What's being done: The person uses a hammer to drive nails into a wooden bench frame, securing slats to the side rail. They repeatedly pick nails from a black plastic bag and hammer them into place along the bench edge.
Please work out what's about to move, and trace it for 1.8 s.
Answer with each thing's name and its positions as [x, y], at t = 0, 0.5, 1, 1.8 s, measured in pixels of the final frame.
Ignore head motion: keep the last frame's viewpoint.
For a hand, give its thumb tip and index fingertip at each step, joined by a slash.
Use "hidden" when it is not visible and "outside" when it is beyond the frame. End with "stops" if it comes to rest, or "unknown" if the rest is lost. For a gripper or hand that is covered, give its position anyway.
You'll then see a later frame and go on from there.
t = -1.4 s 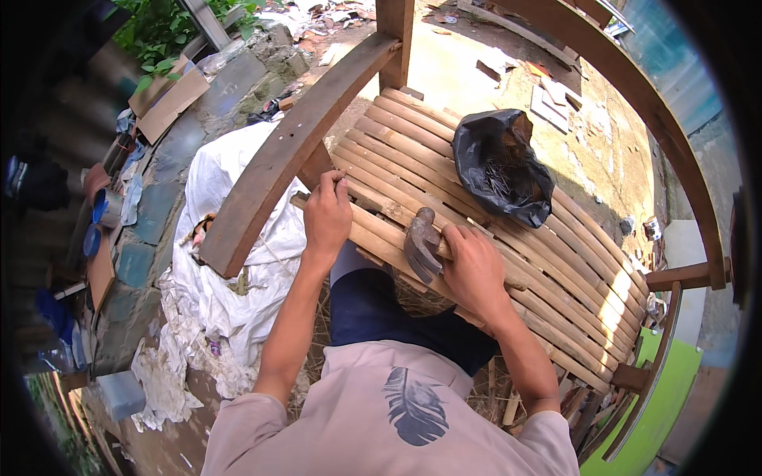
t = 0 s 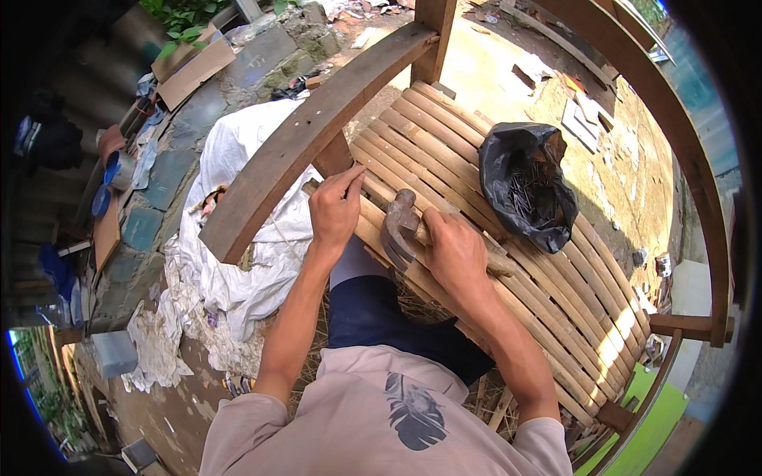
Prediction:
claw hammer with wooden handle: [412, 232] [410, 230] [424, 201] [396, 152]
right hand: [424, 237]/[432, 229] [423, 235]/[428, 224] [422, 223]/[439, 210] [391, 177]/[406, 164]

